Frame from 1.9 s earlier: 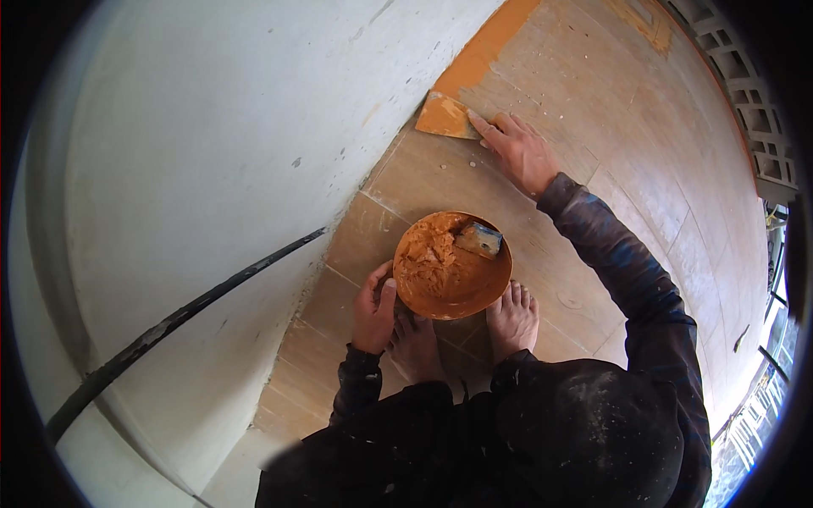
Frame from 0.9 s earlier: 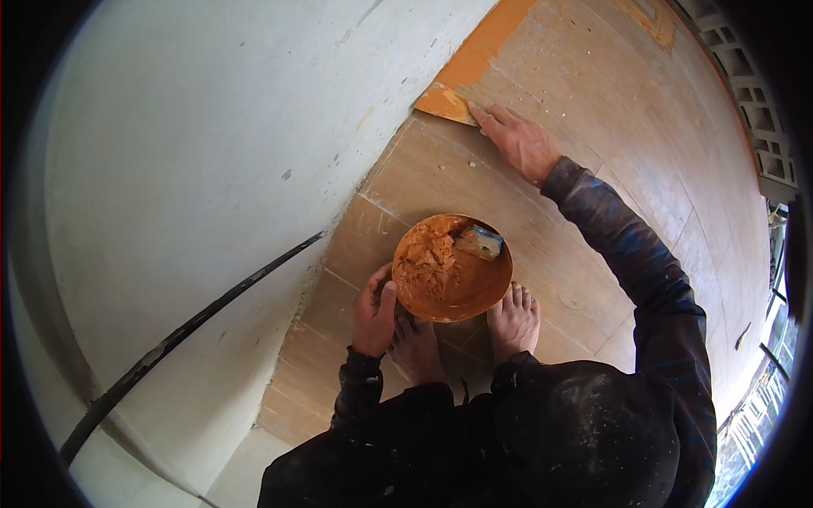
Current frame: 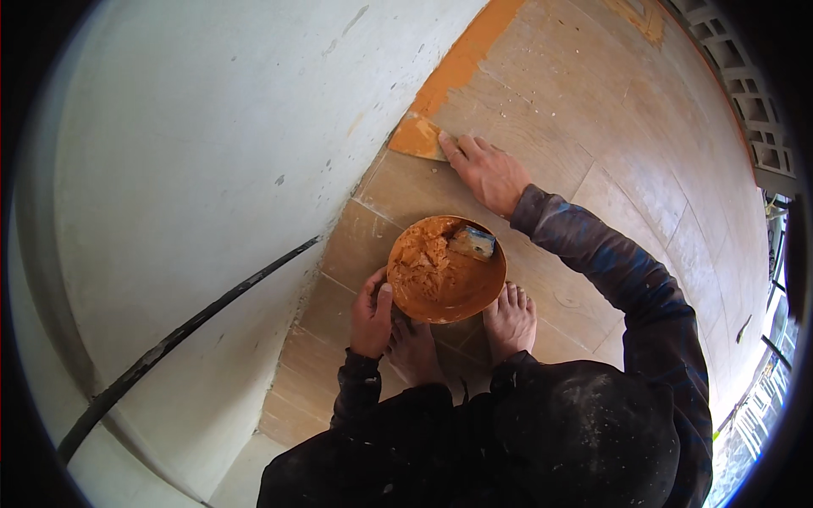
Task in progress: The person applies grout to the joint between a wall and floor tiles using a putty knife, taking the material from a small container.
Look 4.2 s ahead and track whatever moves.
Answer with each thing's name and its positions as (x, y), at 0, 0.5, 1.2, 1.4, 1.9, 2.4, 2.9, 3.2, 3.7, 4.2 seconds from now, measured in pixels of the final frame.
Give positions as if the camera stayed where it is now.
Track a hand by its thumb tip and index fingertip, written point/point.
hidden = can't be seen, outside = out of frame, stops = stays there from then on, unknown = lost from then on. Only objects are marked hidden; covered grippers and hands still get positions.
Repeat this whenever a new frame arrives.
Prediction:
putty knife: (432, 144) (432, 136) (430, 156) (445, 119) (453, 114) (450, 120) (454, 117) (441, 148) (434, 142) (443, 143)
right hand: (467, 167)/(447, 135) (469, 159)/(449, 128) (468, 173)/(448, 142) (479, 148)/(461, 116) (486, 141)/(465, 109) (484, 147)/(464, 116) (489, 143)/(469, 114) (481, 157)/(459, 130) (473, 160)/(447, 130) (482, 157)/(453, 131)

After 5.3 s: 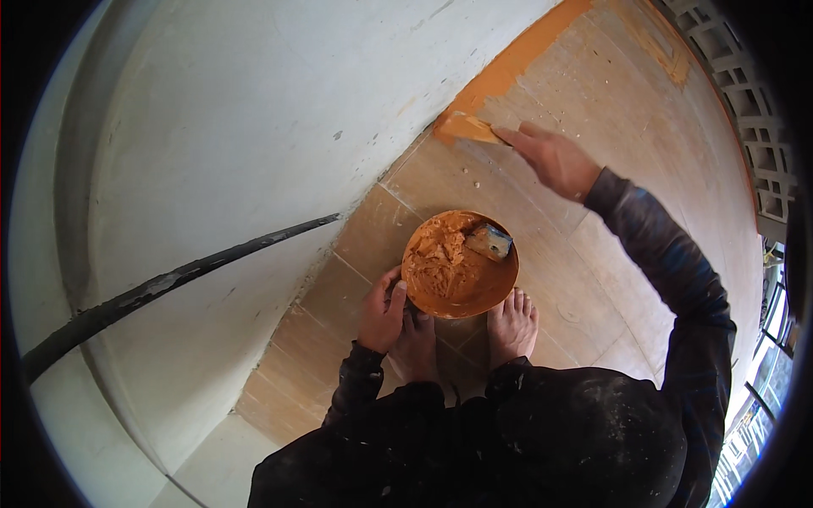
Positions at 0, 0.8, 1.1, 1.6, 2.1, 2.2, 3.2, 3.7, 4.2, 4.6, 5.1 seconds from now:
putty knife: (483, 132) (426, 181) (454, 175) (494, 265) (493, 331) (486, 321) (531, 308) (662, 310) (699, 363) (708, 352) (672, 266)
round container of orange grout: (460, 264) (427, 288) (418, 295) (442, 294) (458, 290) (467, 294) (490, 290) stops
left hand: (400, 284)/(404, 269) (374, 305)/(373, 292) (366, 307)/(364, 297) (399, 294)/(397, 276) (408, 274)/(422, 263) (416, 274)/(431, 261) (433, 218)/(423, 176) (599, 215)/(618, 167) (608, 134)/(612, 100) (647, 183)/(660, 153) (593, 278)/(603, 280)
right hand: (525, 157)/(495, 137) (449, 210)/(441, 181) (474, 209)/(463, 212) (514, 284)/(495, 281) (516, 366)/(513, 350) (508, 354)/(506, 338) (535, 334)/(526, 334) (656, 319)/(653, 313) (693, 368)/(694, 362) (699, 358)/(699, 351) (665, 285)/(658, 276)

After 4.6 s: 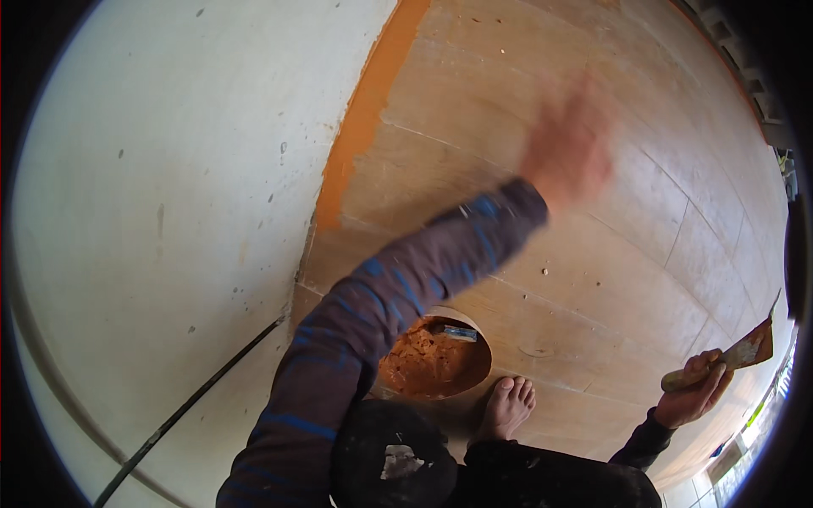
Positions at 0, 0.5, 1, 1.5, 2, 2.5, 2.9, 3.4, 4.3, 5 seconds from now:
putty knife: (732, 357) (656, 292) (375, 305) (344, 255) (447, 388) (430, 371) (410, 343) (345, 243) (347, 226) (348, 232)
left hand: (610, 162)/(617, 113) (553, 319)/(568, 317) (354, 367)/(345, 366) (342, 369)/(333, 362) (384, 356)/(383, 333) (388, 353)/(395, 333) (401, 365)/(402, 342) (405, 374)/(408, 354) stops
right hand: (720, 368)/(721, 355) (646, 323)/(638, 307) (384, 321)/(369, 307) (351, 276)/(339, 260) (469, 409)/(459, 394) (449, 393)/(449, 381) (440, 381)/(423, 351) (388, 261)/(355, 237) (386, 247)/(364, 219) (387, 251)/(362, 220)

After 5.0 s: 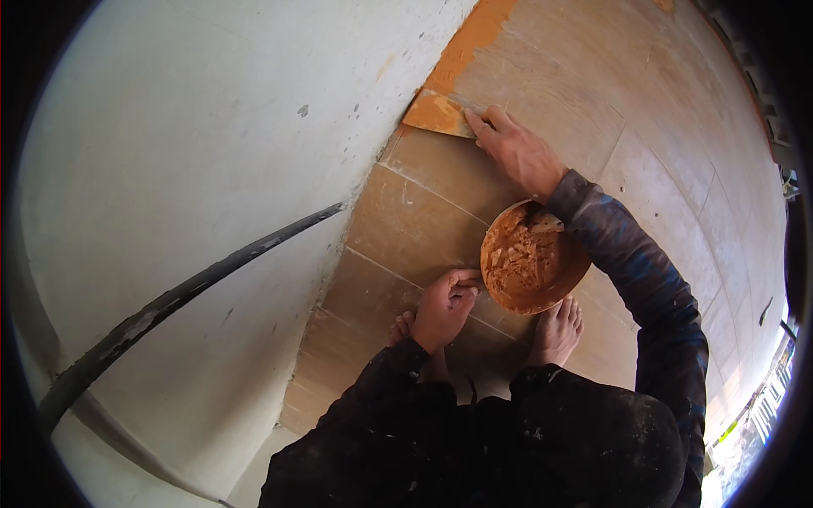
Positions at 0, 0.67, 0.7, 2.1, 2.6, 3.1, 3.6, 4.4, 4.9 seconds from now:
putty knife: (452, 119) (441, 165) (456, 166) (453, 112) (458, 117) (437, 137) (452, 112) (445, 135) (434, 151)
left hand: (470, 295)/(475, 275) (473, 281)/(473, 260) (473, 279)/(472, 257) (389, 246)/(390, 231) (388, 251)/(389, 239) stops
right hand: (490, 144)/(469, 111) (500, 192)/(473, 162) (512, 202)/(485, 171) (463, 151)/(455, 136) (506, 146)/(482, 111) (489, 155)/(462, 123) (497, 141)/(479, 109) (493, 156)/(464, 126) (485, 163)/(457, 131)

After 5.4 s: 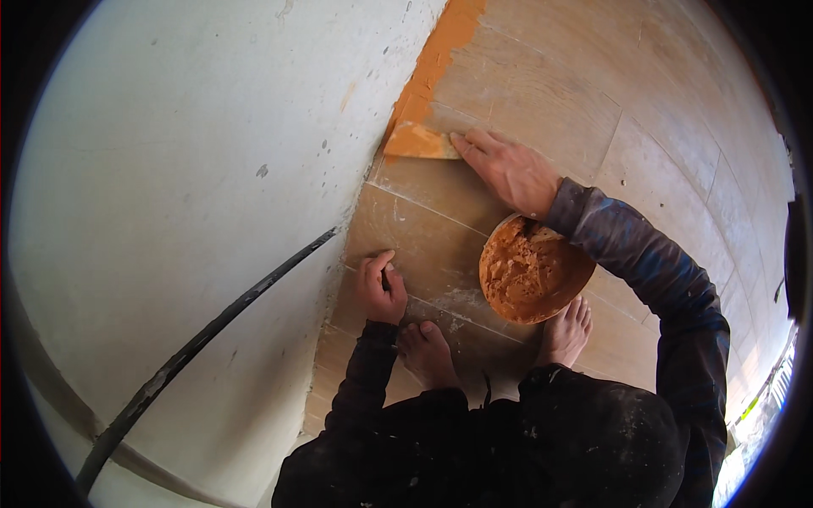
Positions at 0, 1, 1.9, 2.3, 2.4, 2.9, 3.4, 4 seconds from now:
putty knife: (434, 145) (429, 149) (422, 148) (407, 176) (417, 156) (437, 129) (416, 165) (404, 192)
left hand: (389, 266)/(390, 252) (389, 262)/(389, 248) (387, 264)/(389, 251) (387, 265)/(389, 251) (389, 264)/(390, 251) (383, 265)/(384, 251) (366, 274)/(360, 270) (369, 271)/(364, 271)
right hand: (484, 161)/(460, 130) (478, 183)/(447, 151) (470, 167)/(447, 136) (458, 204)/(424, 169) (465, 188)/(440, 151) (479, 165)/(460, 134) (463, 197)/(438, 168) (450, 202)/(427, 173)

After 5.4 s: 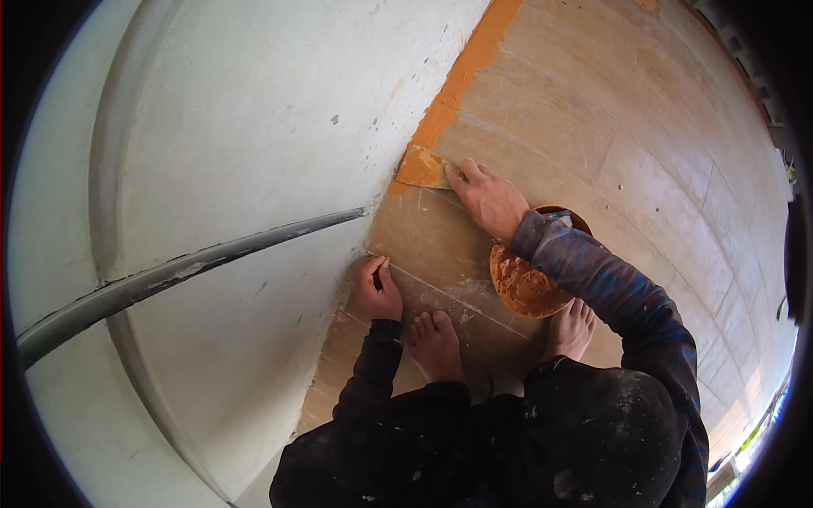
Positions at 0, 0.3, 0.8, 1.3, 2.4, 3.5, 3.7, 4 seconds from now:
putty knife: (434, 173) (413, 200) (446, 153) (436, 155) (408, 201) (416, 190) (415, 190) (410, 196)
round container of orange grout: (536, 269) (536, 269) (536, 269) (586, 215) stops
left hand: (383, 262)/(380, 259) (380, 262)/(376, 258) (380, 268)/(377, 256) (551, 308)/(558, 281) (470, 323)/(474, 306) (458, 326)/(465, 306) (458, 325)/(465, 307) (467, 324)/(471, 304)
right hand: (468, 193)/(453, 166) (444, 219)/(435, 192) (485, 167)/(467, 139) (469, 186)/(454, 154) (442, 227)/(420, 196) (450, 219)/(432, 189) (448, 223)/(432, 197) (444, 225)/(424, 197)

